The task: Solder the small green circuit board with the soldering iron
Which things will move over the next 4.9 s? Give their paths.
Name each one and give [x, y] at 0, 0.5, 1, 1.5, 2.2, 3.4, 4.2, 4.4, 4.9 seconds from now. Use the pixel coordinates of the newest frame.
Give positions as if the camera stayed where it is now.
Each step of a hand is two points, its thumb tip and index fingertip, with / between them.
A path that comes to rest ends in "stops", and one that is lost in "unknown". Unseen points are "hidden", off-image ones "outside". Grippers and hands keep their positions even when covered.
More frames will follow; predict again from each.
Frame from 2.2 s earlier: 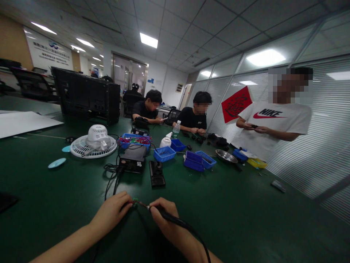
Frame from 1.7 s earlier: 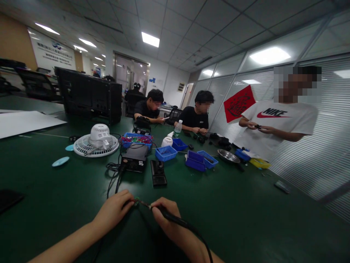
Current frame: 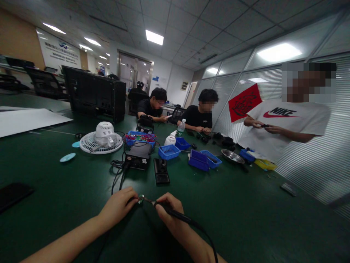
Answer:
black soldering iron: [170, 210] [169, 210] [169, 206] [169, 203] [172, 202] [170, 203] [169, 207] stops
left hand: [136, 199]/[136, 203] [136, 199]/[136, 204] [136, 200]/[135, 204] [136, 200]/[135, 204] [135, 200]/[137, 194] [136, 200]/[136, 203] stops
right hand: [157, 206]/[157, 207] [157, 206]/[156, 207] [156, 205]/[156, 204] [156, 202]/[154, 200] [161, 198]/[156, 199] [160, 198]/[155, 200] [157, 202]/[153, 203] stops

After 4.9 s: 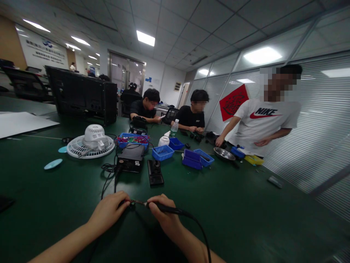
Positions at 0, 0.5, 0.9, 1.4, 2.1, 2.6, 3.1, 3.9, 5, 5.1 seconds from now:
right hand: [151, 204]/[146, 204] [151, 204]/[146, 205] [151, 203]/[146, 206] [151, 203]/[147, 204] [154, 199]/[150, 202] [154, 201]/[150, 207] [152, 206]/[149, 211] stops

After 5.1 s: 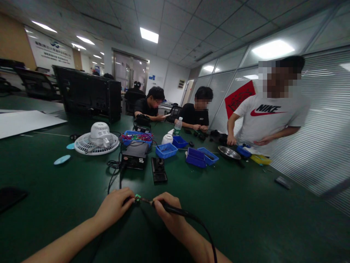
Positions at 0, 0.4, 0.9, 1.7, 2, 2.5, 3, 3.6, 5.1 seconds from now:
black soldering iron: [167, 207] [167, 207] [168, 208] [167, 209] [168, 209] [167, 208] [168, 209] [168, 210] [164, 217]
right hand: [156, 200]/[153, 206] [156, 201]/[152, 207] [157, 202]/[153, 207] [156, 202]/[153, 207] [157, 202]/[152, 208] [156, 202]/[152, 207] [156, 202]/[152, 207] [155, 203]/[153, 211] [153, 209]/[151, 214]

